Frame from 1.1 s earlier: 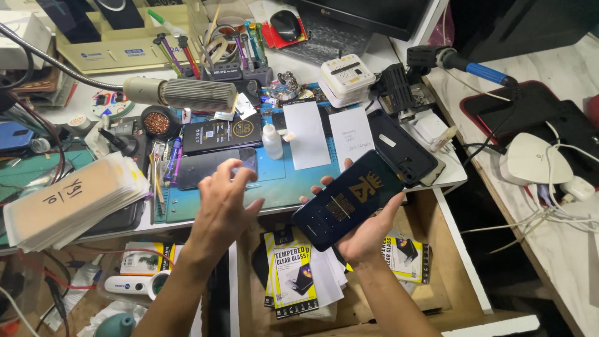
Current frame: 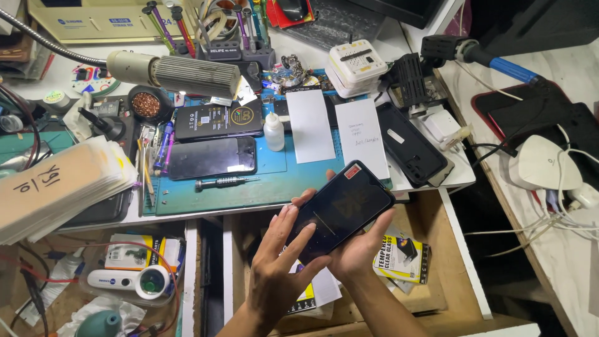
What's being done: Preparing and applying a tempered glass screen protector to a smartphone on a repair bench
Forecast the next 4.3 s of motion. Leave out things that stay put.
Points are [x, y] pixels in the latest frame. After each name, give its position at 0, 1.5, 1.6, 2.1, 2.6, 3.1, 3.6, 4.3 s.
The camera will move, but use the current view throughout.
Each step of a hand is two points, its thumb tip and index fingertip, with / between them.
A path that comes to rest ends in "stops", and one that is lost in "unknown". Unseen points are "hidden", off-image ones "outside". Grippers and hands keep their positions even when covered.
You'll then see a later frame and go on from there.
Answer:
left hand: [329, 255]/[312, 227] [293, 250]/[295, 229] [292, 248]/[295, 229] [294, 250]/[294, 230] [293, 252]/[294, 231] [292, 252]/[292, 232] [291, 252]/[292, 232] [293, 249]/[294, 223]
right hand: [395, 209]/[330, 173] [354, 218]/[339, 174] [353, 216]/[340, 173] [355, 213]/[339, 173] [356, 215]/[338, 174] [357, 215]/[338, 173] [356, 214]/[337, 172] [356, 206]/[343, 167]

